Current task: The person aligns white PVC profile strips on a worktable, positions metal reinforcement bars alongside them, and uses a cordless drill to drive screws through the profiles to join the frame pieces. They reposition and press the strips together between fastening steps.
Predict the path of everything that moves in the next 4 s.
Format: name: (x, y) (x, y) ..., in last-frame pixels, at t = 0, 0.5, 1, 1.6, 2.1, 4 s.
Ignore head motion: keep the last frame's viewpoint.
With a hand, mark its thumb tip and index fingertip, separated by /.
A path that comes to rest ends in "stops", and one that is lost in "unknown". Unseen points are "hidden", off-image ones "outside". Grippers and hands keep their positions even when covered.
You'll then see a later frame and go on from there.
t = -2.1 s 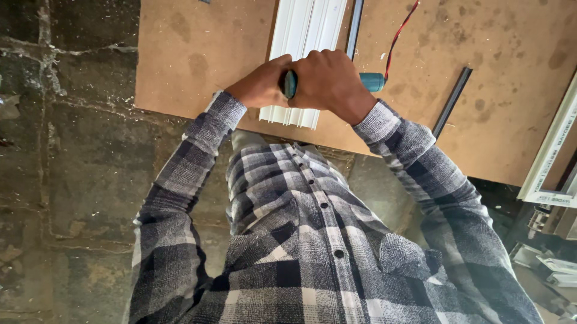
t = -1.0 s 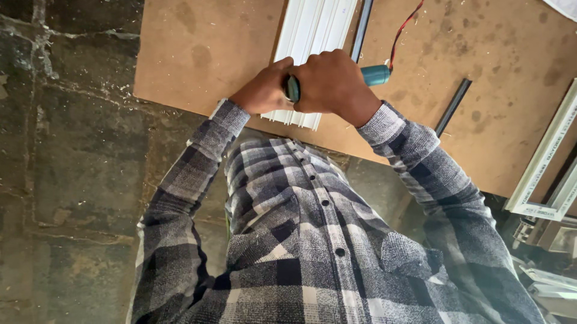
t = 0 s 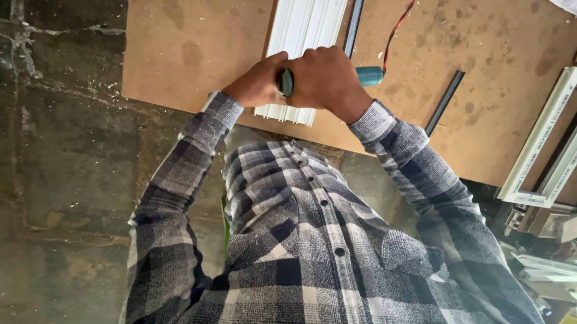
pair of white PVC profile strips: (305, 31) (305, 31) (305, 31) (303, 26) (306, 25) outside
left hand: (294, 102)/(287, 73) (296, 104)/(291, 74) (294, 104)/(284, 77) (274, 93)/(269, 75) (277, 88)/(269, 71) (215, 21)/(214, 19)
right hand: (293, 94)/(292, 78) (294, 94)/(285, 78) (283, 96)/(290, 79) (289, 97)/(297, 81) (288, 95)/(297, 75) (312, 45)/(303, 15)

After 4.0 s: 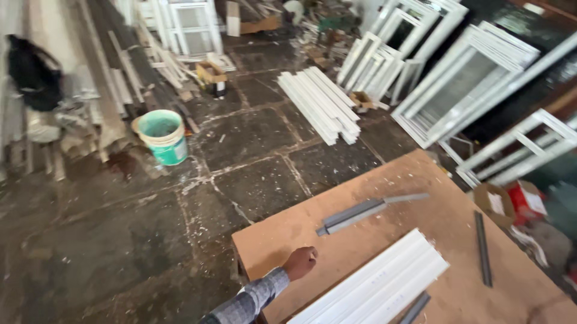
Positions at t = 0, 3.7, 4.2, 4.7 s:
left hand: (317, 259)/(316, 258) outside outside (214, 314)/(213, 315)

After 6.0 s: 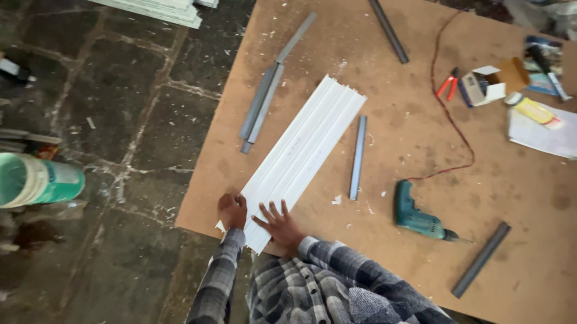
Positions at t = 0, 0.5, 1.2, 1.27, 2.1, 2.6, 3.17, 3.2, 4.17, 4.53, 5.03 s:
teal electric drill: (418, 219) (418, 219) (418, 219) (418, 219) (418, 219) (418, 219) (418, 219) (418, 219) (424, 228) (424, 240) (435, 253)
pair of white PVC profile strips: (294, 162) (283, 162) (254, 200) (249, 204) (313, 246) (352, 217) (333, 165) (333, 164) (338, 165) (339, 166) (330, 195)
left hand: (241, 189)/(237, 197) (269, 236)/(247, 228) (222, 269)/(197, 246) (211, 272)/(189, 249) (248, 237)/(251, 219) (319, 159)/(318, 159) (297, 215)/(293, 209) (297, 221)/(293, 217) (314, 220)/(301, 216) (325, 237)/(331, 238) (341, 224)/(343, 221)
right hand: (265, 233)/(246, 212) (306, 168)/(282, 148) (295, 203)/(271, 175) (290, 212)/(268, 182) (336, 289)/(351, 258) (337, 261)/(373, 245) (299, 185)/(338, 172) (299, 185)/(337, 171) (393, 213)/(409, 206) (401, 245)/(418, 243) (437, 241)/(429, 235)

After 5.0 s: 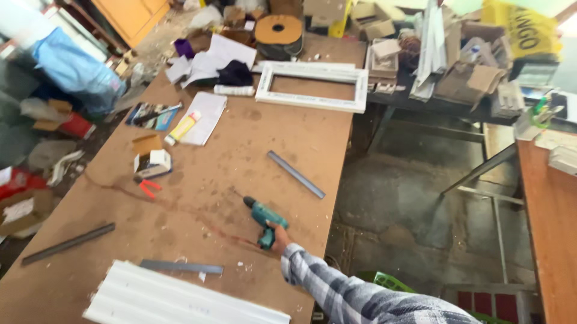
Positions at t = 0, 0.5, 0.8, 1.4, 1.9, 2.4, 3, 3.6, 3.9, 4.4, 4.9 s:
teal electric drill: (268, 221) (320, 236) (322, 266) (307, 294) (282, 306) (266, 308) (243, 318) (238, 314) (236, 315) (239, 320) (240, 320)
left hand: (248, 307)/(247, 302) outside outside outside (249, 314)/(258, 316) (258, 312)/(261, 305) (264, 313)/(250, 306) outside outside/(240, 313) outside/(243, 319) outside/(246, 318)
right hand: (262, 213)/(260, 217) (327, 252)/(321, 231) (339, 284)/(321, 251) (330, 294)/(304, 280) (308, 304)/(276, 299) (286, 306)/(259, 300) (255, 320)/(235, 310) outside outside outside outside

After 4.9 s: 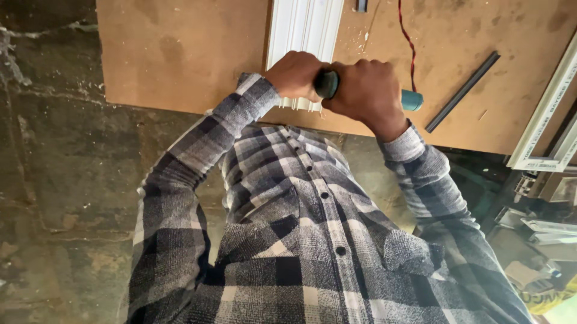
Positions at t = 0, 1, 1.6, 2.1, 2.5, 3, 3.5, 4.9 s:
teal electric drill: (339, 86) (366, 89) (349, 109) (341, 115) (328, 112) (321, 107) (306, 99) (315, 88)
left hand: (315, 99)/(321, 80) (266, 91)/(268, 90) (256, 70)/(261, 74) (266, 74)/(271, 83) (279, 78)/(287, 85) (279, 81)/(290, 83) (269, 64)/(271, 80) (288, 48)/(308, 64)
right hand: (327, 95)/(329, 75) (368, 110)/(374, 76) (353, 127)/(360, 98) (347, 134)/(352, 104) (334, 129)/(332, 100) (329, 125)/(323, 97) (307, 118)/(307, 87) (292, 99)/(296, 82)

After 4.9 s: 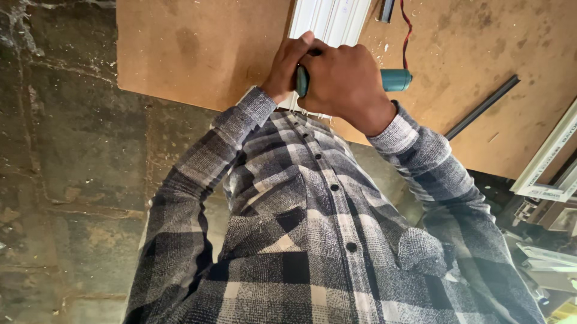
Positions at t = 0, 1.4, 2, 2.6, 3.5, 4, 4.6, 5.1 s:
teal electric drill: (334, 81) (335, 81) (335, 83) (343, 84) (354, 90) (336, 78) (342, 75) (344, 65)
left hand: (310, 37)/(328, 56) (307, 38)/(326, 58) (308, 39)/(322, 61) (326, 48)/(339, 50) (342, 69)/(348, 61) (285, 32)/(292, 30) (299, 88)/(287, 78) (312, 67)/(299, 68)
right hand: (309, 90)/(315, 72) (309, 91)/(316, 75) (308, 92)/(317, 74) (307, 87)/(313, 65) (311, 98)/(320, 90) (342, 93)/(335, 61) (346, 90)/(347, 63) (343, 77)/(347, 52)

